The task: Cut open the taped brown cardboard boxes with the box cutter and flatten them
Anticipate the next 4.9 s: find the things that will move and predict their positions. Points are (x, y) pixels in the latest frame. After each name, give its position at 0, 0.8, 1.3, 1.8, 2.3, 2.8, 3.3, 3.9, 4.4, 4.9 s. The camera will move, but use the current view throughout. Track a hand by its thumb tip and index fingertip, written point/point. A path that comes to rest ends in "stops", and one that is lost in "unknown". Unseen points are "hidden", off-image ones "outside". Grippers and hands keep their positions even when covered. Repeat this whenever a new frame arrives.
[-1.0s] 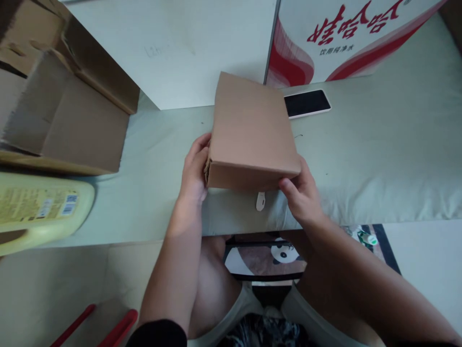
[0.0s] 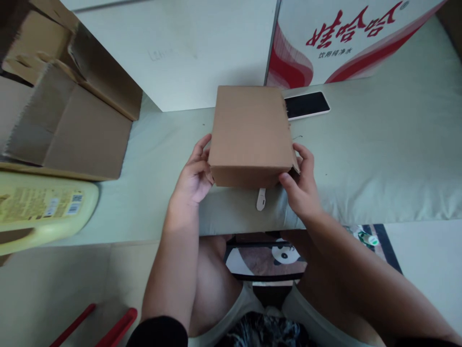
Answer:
small brown cardboard box: (251, 136) (257, 121) (253, 123) (254, 121) (219, 137) (219, 122) (230, 119) stops
white box cutter: (261, 196) (261, 196) (261, 196) (261, 196) (261, 196) (270, 183) (280, 183) (304, 159) (308, 166) (312, 198)
left hand: (210, 166)/(210, 137) (203, 144)/(209, 161) (198, 144)/(213, 145) (201, 153)/(206, 138) (193, 184)/(209, 159) (226, 175)/(223, 157) (239, 176)/(235, 150) (243, 175)/(235, 150) stops
right hand: (278, 174)/(291, 146) (282, 164)/(294, 144) (270, 178)/(272, 149) (283, 170)/(271, 152) (257, 183)/(248, 177) (272, 176)/(275, 162) (279, 179)/(274, 160) (296, 160)/(299, 154) (310, 155)/(308, 163) (313, 187)/(295, 181)

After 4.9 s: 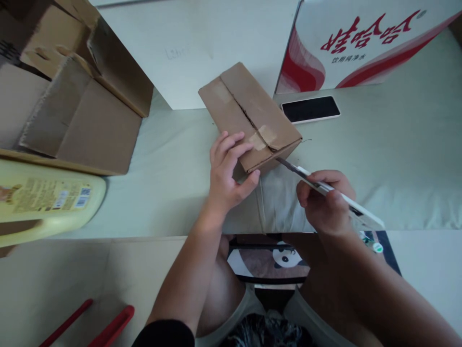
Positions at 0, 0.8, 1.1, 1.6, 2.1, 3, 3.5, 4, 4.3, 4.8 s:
white box cutter: (339, 199) (338, 200) (326, 195) (319, 193) (312, 193) (328, 179) (305, 174) (305, 187) (355, 201) (310, 167)
left hand: (258, 173)/(250, 148) (262, 173)/(252, 146) (263, 173)/(253, 145) (263, 173)/(253, 146) (263, 172)/(256, 147) (266, 171)/(259, 145) (266, 169)/(261, 144) (264, 169)/(260, 146) (263, 172)/(251, 146) (246, 165)/(226, 137)
right hand: (331, 189)/(310, 182) (310, 185)/(294, 174) (296, 175)/(284, 164) (290, 180)/(283, 165) (285, 177)/(281, 163) (299, 160)/(285, 149) (285, 161)/(273, 146) (287, 175)/(273, 160) (335, 184)/(312, 167) (294, 170)/(300, 152)

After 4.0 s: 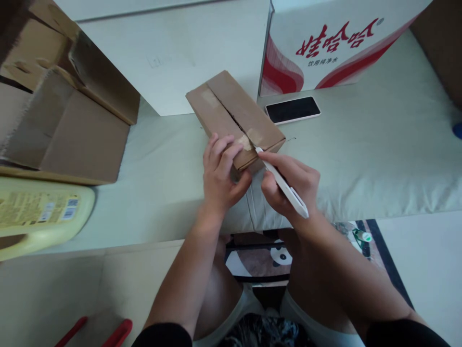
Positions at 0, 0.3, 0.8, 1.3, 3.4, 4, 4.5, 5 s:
small brown cardboard box: (235, 120) (233, 119) (222, 119) (219, 119) (239, 132) stops
white box cutter: (283, 183) (327, 192) (292, 165) (261, 165) (254, 182) stops
left hand: (249, 169)/(243, 148) (247, 172)/(235, 148) (230, 167)/(210, 141) (228, 167)/(207, 145) unknown
right hand: (268, 173)/(254, 160) (308, 178)/(291, 164) (278, 168)/(283, 151) (260, 177)/(259, 162) (263, 162)/(285, 142) (265, 161)/(284, 148) (275, 159)/(282, 155) (276, 159)/(283, 157)

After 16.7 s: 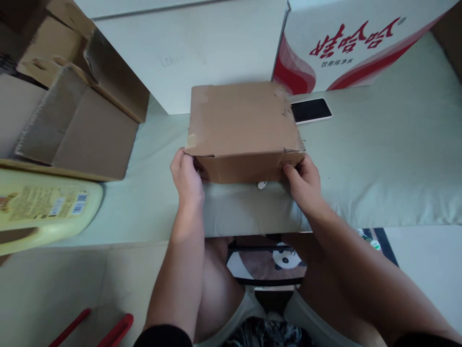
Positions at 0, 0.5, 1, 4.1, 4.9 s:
small brown cardboard box: (245, 133) (246, 136) (252, 140) (265, 205) (249, 131)
left hand: (191, 154)/(193, 164) (197, 160)/(200, 173) (215, 168)/(218, 177) (206, 150)/(218, 165) (184, 142)/(191, 137)
right hand: (285, 166)/(289, 167) (305, 160)/(300, 172) (324, 150)/(306, 166) (316, 166)/(307, 170) (308, 171)/(305, 180)

